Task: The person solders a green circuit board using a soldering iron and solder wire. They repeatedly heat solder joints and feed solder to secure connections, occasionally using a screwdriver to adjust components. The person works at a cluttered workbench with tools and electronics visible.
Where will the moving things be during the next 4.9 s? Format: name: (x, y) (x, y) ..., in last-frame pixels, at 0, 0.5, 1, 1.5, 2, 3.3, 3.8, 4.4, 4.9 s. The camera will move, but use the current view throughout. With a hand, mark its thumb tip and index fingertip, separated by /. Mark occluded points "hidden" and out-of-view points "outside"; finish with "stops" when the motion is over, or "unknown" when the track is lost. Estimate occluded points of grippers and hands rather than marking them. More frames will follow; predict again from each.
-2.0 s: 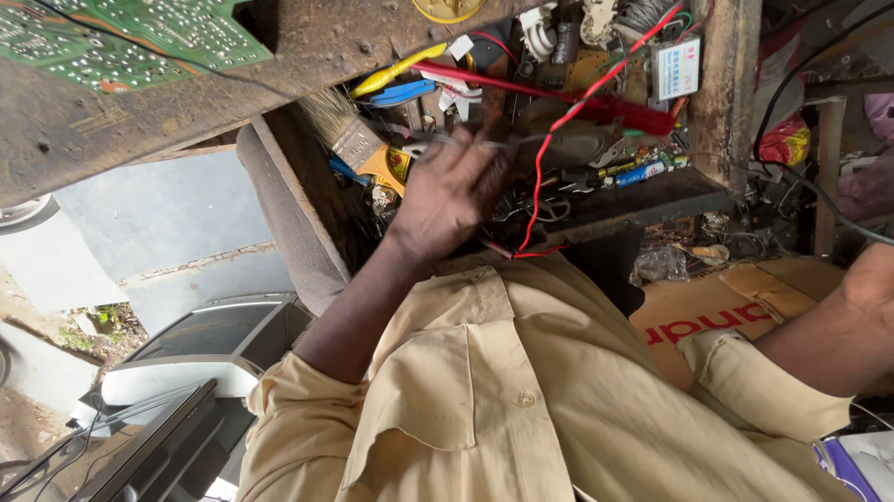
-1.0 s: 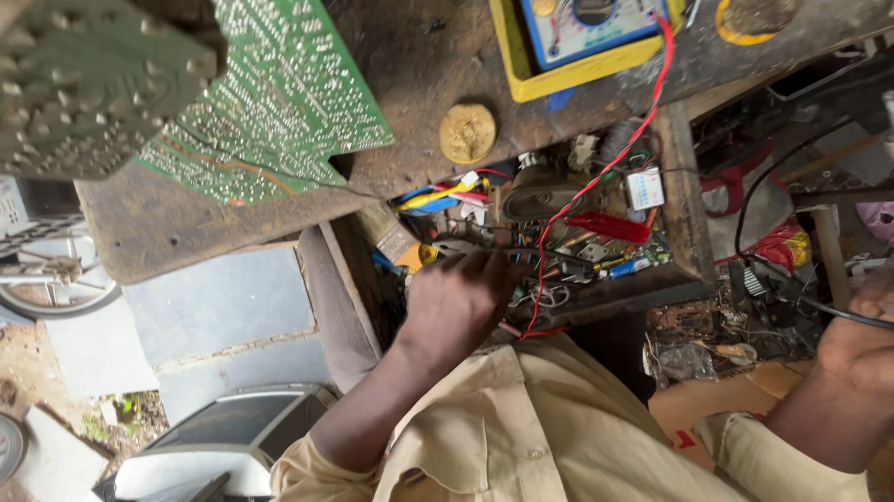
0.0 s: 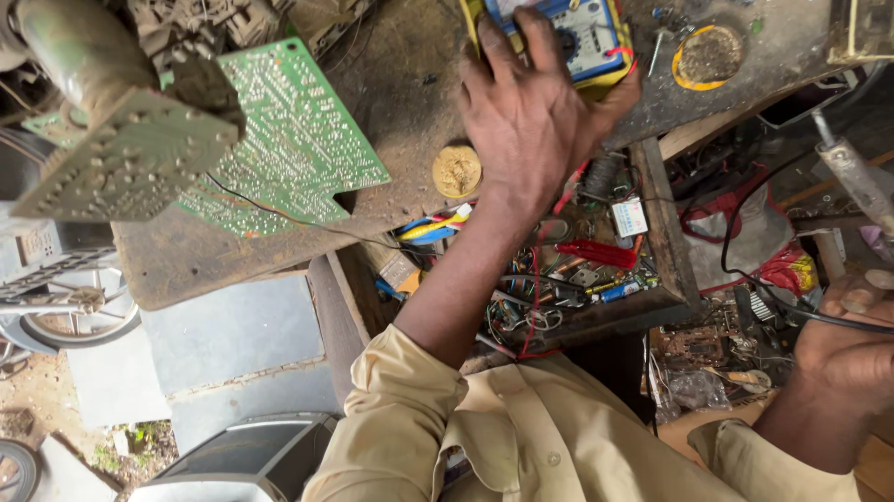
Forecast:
soldering iron with black handle: (874, 199) (873, 218) (882, 228) outside hidden (454, 184) (475, 231) (501, 232) (433, 174)
blue spool of solder wire: hidden hidden hidden hidden (517, 76) (371, 302) (378, 311) (391, 310) (206, 339)
blue multimeter in yellow case: (566, 35) (471, 64) (546, 70) stops
round yellow flux tin: (457, 172) (457, 172) (457, 172) (457, 172) (457, 172) (457, 172) (452, 229) (456, 241) (405, 188)
left hand: (631, 77)/(510, 4) (555, 53)/(410, 12) (642, 108)/(528, 18) unknown
right hand: outside/(873, 324) outside/(871, 341) outside/(873, 351) outside outside (427, 238)/(443, 198) (436, 268)/(442, 243) (445, 275)/(471, 229) (425, 217)/(437, 201)

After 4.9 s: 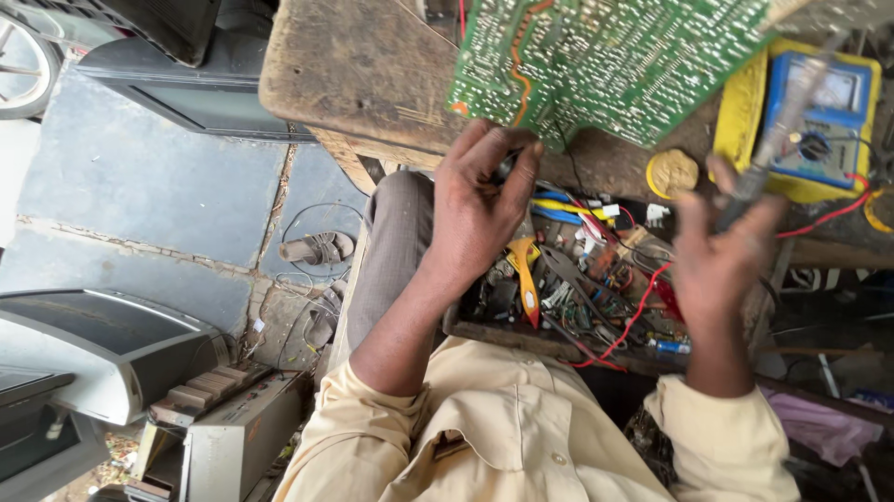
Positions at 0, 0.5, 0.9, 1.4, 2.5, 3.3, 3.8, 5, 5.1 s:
soldering iron with black handle: (757, 170) outside outside (825, 190) (809, 182) (804, 179) (805, 178) (818, 183) (808, 184)
blue spool of solder wire: (500, 170) (500, 72) (529, 77) (553, 68) (567, 67) (573, 67) hidden (568, 63) (565, 62)
left hand: (536, 151)/(532, 143) (531, 39)/(527, 38) (573, 75)/(568, 41) (591, 68)/(586, 28) (596, 79)/(596, 30) (595, 84)/(595, 33) (589, 88)/(597, 29) (595, 78)/(593, 31) (596, 72)/(594, 23)
right hand: (690, 199)/(736, 193) outside outside (864, 222)/(871, 218) (841, 214)/(859, 209) (830, 213)/(849, 210) (827, 211)/(852, 210) (841, 216)/(858, 213) (833, 215)/(848, 213)

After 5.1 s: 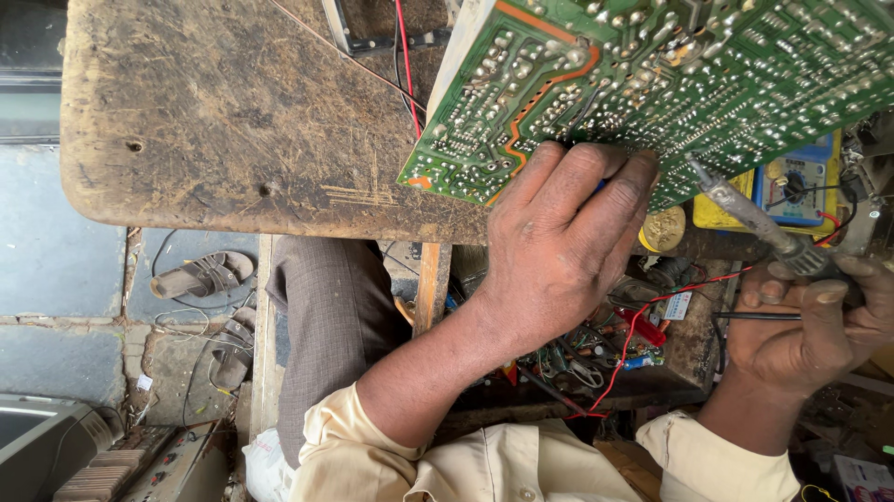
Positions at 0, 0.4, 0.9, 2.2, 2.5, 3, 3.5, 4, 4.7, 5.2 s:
soldering iron with black handle: (789, 247) (779, 245) (782, 246) (822, 275) (828, 266) (857, 272) (814, 246) (796, 243) (796, 242) (796, 236)
blue spool of solder wire: (599, 187) (563, 191) (556, 197) (521, 210) (523, 207) (554, 191) (581, 193) (587, 194) (595, 196) hidden
left hand: (639, 200)/(653, 153) (633, 174)/(631, 156) (630, 177)/(624, 160) (589, 163)/(576, 143) (590, 165)/(580, 142) (617, 180)/(614, 156) (640, 199)/(648, 163) (634, 203)/(645, 161) (637, 210)/(648, 165) (630, 211)/(653, 161)
right hand: (818, 288)/(827, 281) (807, 282)/(816, 278) (809, 287)/(827, 282) (878, 363)/(885, 363) (885, 372)/(883, 375) (884, 343)/(873, 357) (838, 292)/(854, 287) (826, 282)/(839, 282) (828, 284)/(841, 282) (817, 282)/(842, 277)

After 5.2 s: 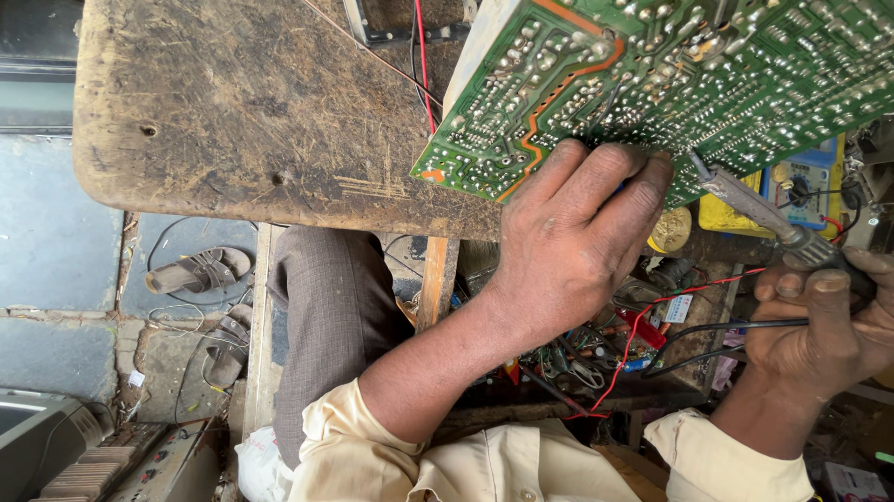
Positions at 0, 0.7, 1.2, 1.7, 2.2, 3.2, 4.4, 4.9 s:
soldering iron with black handle: (796, 238) (794, 237) (795, 237) (799, 243) (814, 257) (809, 313) (819, 272) (814, 271)
blue spool of solder wire: hidden hidden hidden (613, 186) (564, 191) (308, 131) (330, 120) (332, 116)
left hand: (644, 207)/(670, 156) (637, 218)/(670, 156) (640, 216)/(665, 158) (654, 195)/(668, 157) (625, 163)/(623, 141) (323, 67)/(325, 60) (353, 45)/(351, 36) (356, 44)/(353, 34)
right hand: (817, 284)/(841, 279) (818, 278)/(844, 271) (818, 281)/(843, 273) (826, 293)/(844, 290) (839, 303)/(859, 302) (838, 370)/(848, 365) (854, 336)/(884, 325) (845, 332)/(881, 324)

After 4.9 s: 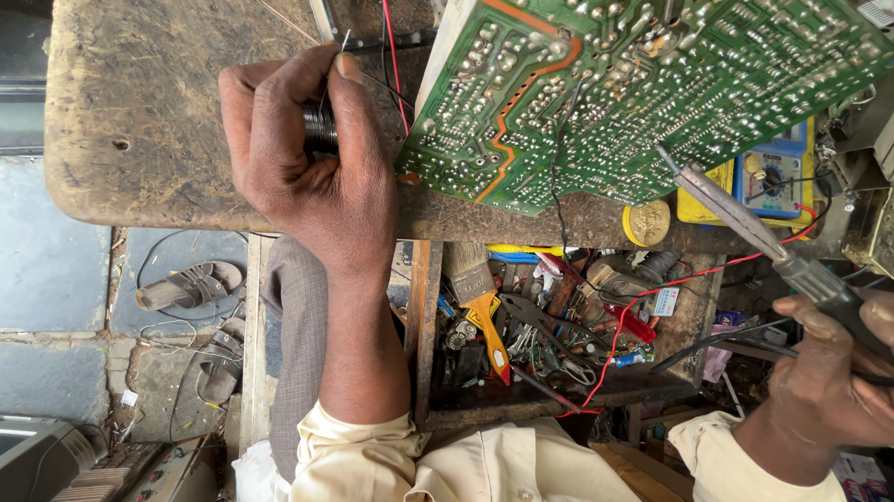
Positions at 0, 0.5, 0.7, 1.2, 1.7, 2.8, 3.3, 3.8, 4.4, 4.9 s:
soldering iron with black handle: (789, 262) (789, 261) (788, 262) (787, 260) (800, 268) (839, 255) (851, 266) (795, 246) (788, 239) (792, 239)
blue spool of solder wire: (319, 130) (321, 128) (322, 129) (321, 129) (323, 129) (324, 126) (323, 126) (332, 149) (509, 190) (548, 190)
left hand: (339, 59)/(336, 50) (339, 59)/(336, 50) (342, 59)/(339, 50) (340, 61)/(337, 52) (343, 59)/(340, 50) (342, 56)/(340, 45) (342, 57)/(342, 51) (355, 72)/(350, 68) (578, 174)/(577, 147) (597, 198)/(605, 157)
right hand: (820, 320)/(854, 311) (824, 316)/(851, 308) (822, 315)/(851, 306) (824, 317)/(850, 302) (850, 348)/(863, 339) (882, 362)/(873, 366) (869, 342)/(856, 353) (827, 299)/(843, 288) (817, 295)/(834, 285) (820, 295)/(834, 286)

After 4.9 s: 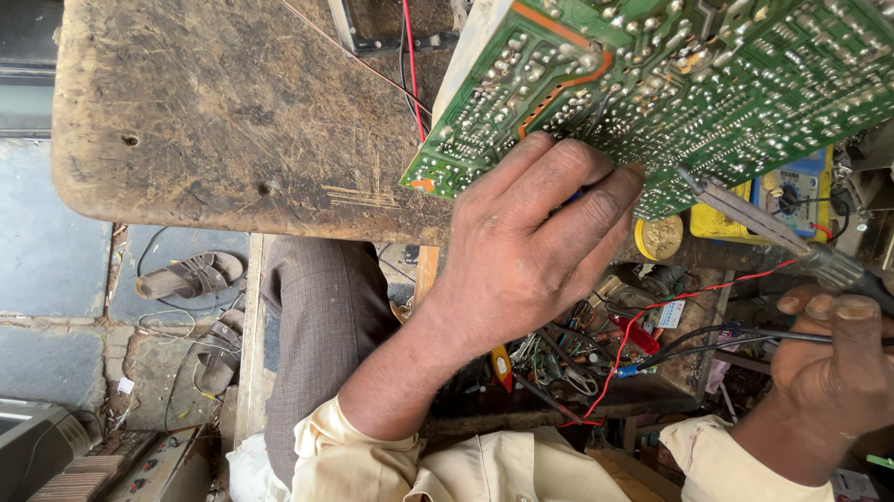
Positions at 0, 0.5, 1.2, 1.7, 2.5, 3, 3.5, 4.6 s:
soldering iron with black handle: (813, 255) (818, 254) (839, 237) (866, 214) (868, 207) (866, 208) (863, 210) (860, 254)
blue spool of solder wire: (573, 198) hidden hidden hidden (581, 180) (582, 181) hidden (505, 214)
left hand: (623, 209)/(637, 167) (629, 217)/(645, 171) (619, 222)/(640, 167) (620, 218)/(644, 166) (626, 223)/(648, 182) (625, 221)/(649, 175) (634, 197)/(656, 151) (557, 166)/(556, 151)
right hand: (839, 314)/(855, 306) (839, 312)/(833, 321) (873, 313)/(857, 315) outside/(881, 277) (832, 264)/(811, 267) (844, 261)/(837, 268) (873, 260)/(861, 279) outside/(886, 339)

